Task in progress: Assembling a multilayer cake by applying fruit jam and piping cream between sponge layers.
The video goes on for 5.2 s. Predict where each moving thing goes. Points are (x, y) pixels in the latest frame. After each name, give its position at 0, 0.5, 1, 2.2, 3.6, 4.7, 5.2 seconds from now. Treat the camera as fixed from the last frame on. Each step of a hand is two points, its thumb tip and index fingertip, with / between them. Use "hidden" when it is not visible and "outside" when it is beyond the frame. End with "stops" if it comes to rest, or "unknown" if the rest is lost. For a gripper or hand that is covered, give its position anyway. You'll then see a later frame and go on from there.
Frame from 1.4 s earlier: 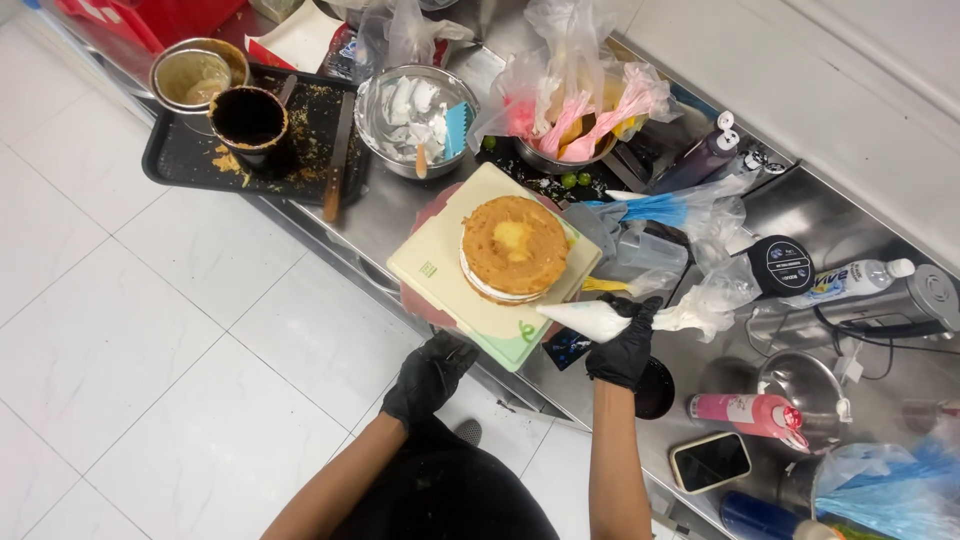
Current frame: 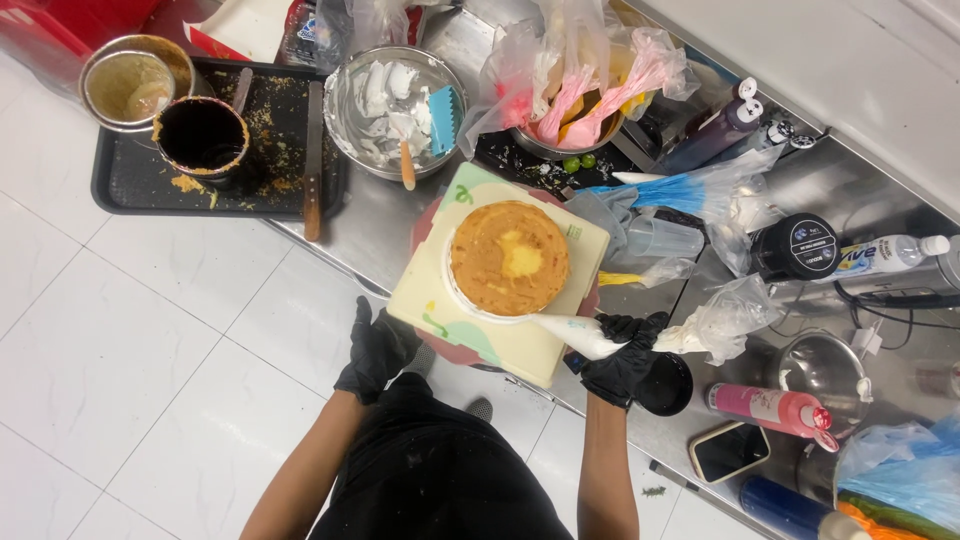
white cream piping bag: (645, 336) (645, 337) (655, 340) (729, 343) (637, 320) (652, 310) (652, 302)
left hand: (363, 299)/(416, 299) (358, 296)/(409, 297) (367, 294)/(421, 291) (356, 282)/(395, 290) (379, 309)/(430, 310) (392, 309)/(437, 317) (378, 309)/(426, 313)
right hand: (655, 318)/(629, 336) (659, 316)/(635, 334) (665, 318)/(641, 336) (757, 337)/(701, 325) (649, 300)/(626, 316) (660, 287)/(638, 306) (658, 279)/(631, 304)

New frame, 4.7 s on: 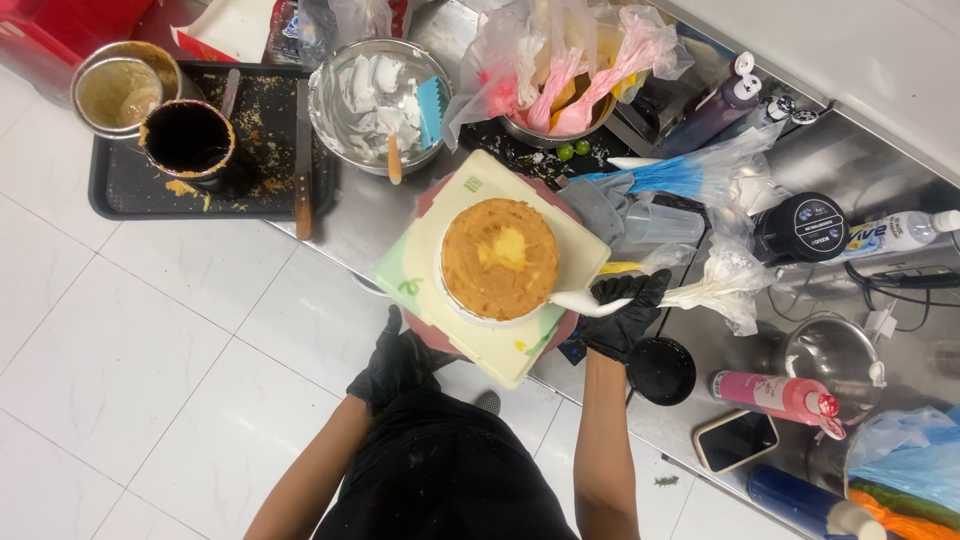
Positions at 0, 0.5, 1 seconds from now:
white cream piping bag: (653, 299) (652, 290) (720, 265)
left hand: (391, 306)/(436, 312) (376, 306)/(425, 308) (355, 293)/(396, 299)
right hand: (661, 274)/(639, 295) (658, 266)/(630, 292) (732, 250)/(687, 232)

